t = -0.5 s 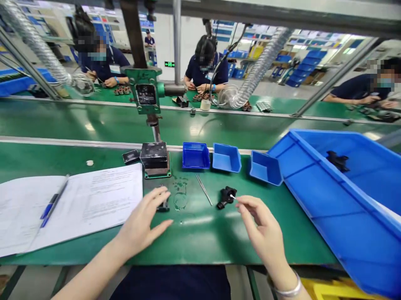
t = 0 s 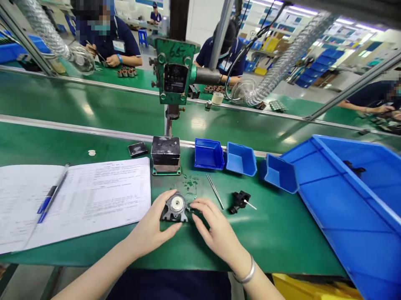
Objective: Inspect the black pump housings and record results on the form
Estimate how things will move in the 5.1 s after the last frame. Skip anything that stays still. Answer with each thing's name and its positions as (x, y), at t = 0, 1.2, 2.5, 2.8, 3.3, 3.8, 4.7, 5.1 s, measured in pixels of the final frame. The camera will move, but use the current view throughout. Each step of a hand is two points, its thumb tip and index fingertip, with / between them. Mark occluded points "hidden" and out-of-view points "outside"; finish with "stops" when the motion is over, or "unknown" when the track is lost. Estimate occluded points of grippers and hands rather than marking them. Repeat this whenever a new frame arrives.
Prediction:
black pump body with white rotor: (175, 208) (177, 204) (224, 225) (224, 225) (211, 224) (202, 222) (192, 220) (186, 221)
black pump cover with white shaft: (239, 201) (239, 201) (251, 209) (246, 224) (247, 237) (234, 213) (202, 208) (199, 215)
left hand: (177, 219)/(175, 192) (171, 204)/(177, 188) (201, 230)/(196, 198) (244, 239)/(243, 211) (244, 241)/(261, 238) (198, 238)/(201, 194) (197, 234)/(194, 197) (196, 234)/(200, 208)
right hand: (197, 217)/(190, 207) (192, 215)/(184, 202) (265, 208)/(259, 205) (266, 224)/(256, 217) (270, 231)/(248, 231) (244, 212)/(237, 206) (200, 214)/(202, 205) (195, 216)/(205, 216)

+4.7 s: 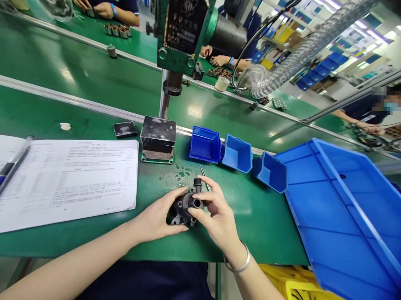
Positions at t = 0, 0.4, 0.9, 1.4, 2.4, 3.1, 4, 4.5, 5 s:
black pump body with white rotor: (182, 214) (175, 217) (177, 219) (177, 219) (165, 126) (165, 127) (189, 226) (198, 224) (198, 224)
black pump cover with white shaft: (194, 203) (188, 207) (189, 207) (189, 207) (169, 115) (170, 116) (192, 212) (198, 211) (196, 211)
metal press lever with red grip: (243, 12) (243, 12) (243, 12) outside hidden (219, 107) hidden outside hidden
left hand: (185, 227)/(186, 189) (183, 228)/(191, 201) (184, 227)/(190, 202) (186, 227)/(190, 202) (174, 134)/(168, 110) (174, 134)/(165, 110) (188, 230)/(191, 207) (184, 219)/(197, 208) (185, 222)/(196, 209)
right hand: (191, 209)/(195, 200) (185, 210)/(196, 211) stops

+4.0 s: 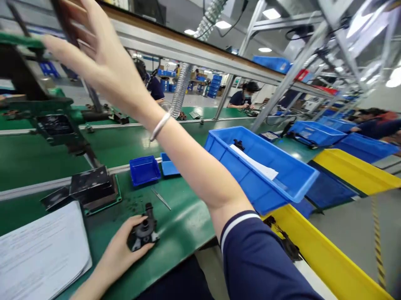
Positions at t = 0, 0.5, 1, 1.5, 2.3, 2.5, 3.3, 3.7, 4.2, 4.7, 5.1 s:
black pump body with white rotor: (143, 237) (148, 229) (151, 230) (199, 248) (345, 283) (322, 279) (313, 274) stops
black pump cover with white shaft: (146, 225) (148, 220) (150, 222) (196, 237) (349, 276) (327, 275) (317, 270) (321, 270) (327, 271) hidden hidden
metal press lever with red grip: (80, 54) (88, 81) hidden hidden hidden hidden hidden hidden hidden hidden hidden
left hand: (148, 242)/(144, 222) (139, 235)/(147, 219) (145, 239)/(148, 221) (195, 256)/(202, 236) (224, 253)/(230, 232) (221, 254)/(229, 235) (226, 258)/(234, 237) (229, 258)/(236, 237) (229, 256)/(237, 236) (223, 252)/(230, 234) (224, 254)/(231, 234)
right hand: (43, 84)/(47, 91) (160, 203)/(149, 190) (152, 256)/(149, 232) (199, 272)/(195, 250) (339, 290)/(337, 277) (321, 286)/(321, 278) (313, 285)/(313, 276) (320, 286)/(324, 283) (308, 210)/(306, 209) (286, 241)/(289, 236) (291, 245)/(293, 233)

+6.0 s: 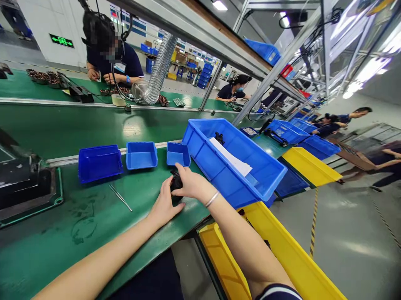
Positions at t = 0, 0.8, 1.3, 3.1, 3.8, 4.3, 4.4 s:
black pump body with white rotor: hidden (267, 259) (257, 241) (189, 182) stops
black pump cover with white shaft: hidden (270, 254) (272, 241) (190, 176) stops
large blue bin with paper form: (233, 164) (233, 164) (233, 164) (244, 188) outside outside outside
left hand: (183, 202)/(173, 176) (182, 192)/(180, 180) (174, 193)/(173, 180) stops
right hand: (175, 191)/(177, 164) (266, 254)/(270, 252) (263, 254)/(264, 230) (323, 225)/(313, 222) outside outside outside

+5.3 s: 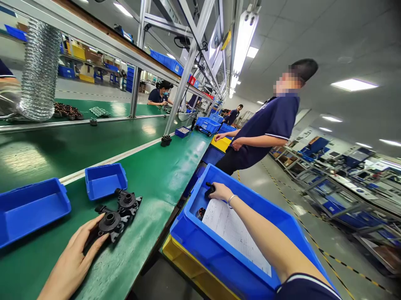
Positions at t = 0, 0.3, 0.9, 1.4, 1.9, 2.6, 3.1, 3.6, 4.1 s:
black pump housing: (111, 225) (111, 225) (115, 220) (116, 220) (114, 219) (120, 218) (139, 202) (144, 189) (145, 175)
black pump body with white rotor: (128, 206) (128, 206) (128, 206) (128, 206) (128, 206) (131, 200) (143, 187) (147, 177) (148, 166)
black pump cover with white shaft: (127, 199) (127, 199) (127, 199) (127, 199) (127, 199) (130, 195) (141, 183) (146, 174) (147, 164)
black pump housing: (211, 191) (219, 174) (149, 178) (152, 167) (152, 165) (152, 165) (152, 165) (153, 164) (154, 159)
left hand: (104, 234)/(104, 215) (104, 233)/(104, 215) (106, 231)/(108, 213) (108, 230)/(109, 212) (107, 229)/(109, 212) (126, 229)/(114, 208) (143, 212)/(133, 193) (147, 195)/(138, 180) (148, 180)/(139, 168)
right hand: (210, 192)/(211, 189) (218, 179)/(219, 171) (146, 180)/(149, 174) (148, 169)/(151, 166) (132, 186)/(133, 174) (134, 209)/(129, 192) (145, 192)/(141, 178) (150, 169)/(150, 160) (153, 161)/(152, 157)

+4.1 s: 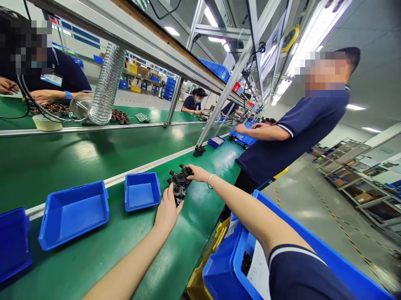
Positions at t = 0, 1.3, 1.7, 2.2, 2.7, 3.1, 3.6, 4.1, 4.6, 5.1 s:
black pump housing: (177, 193) (171, 174) stops
black pump body with white rotor: (181, 182) (179, 168) stops
black pump cover with white shaft: (180, 178) (178, 164) stops
black pump housing: (187, 172) (183, 164) (183, 165) (184, 165) (187, 161) stops
left hand: (180, 199)/(173, 183) (173, 180)/(167, 167) (173, 180)/(167, 167) (173, 180)/(167, 167) (174, 180)/(165, 168) (173, 179)/(166, 171) stops
right hand: (186, 175)/(185, 170) (181, 163)/(180, 161) (180, 163)/(180, 162) (180, 163)/(180, 161) (183, 157)/(183, 156) (172, 172)/(170, 168) (183, 156)/(180, 153) (188, 162)/(187, 157) (187, 166)/(189, 159) (188, 166)/(188, 160)

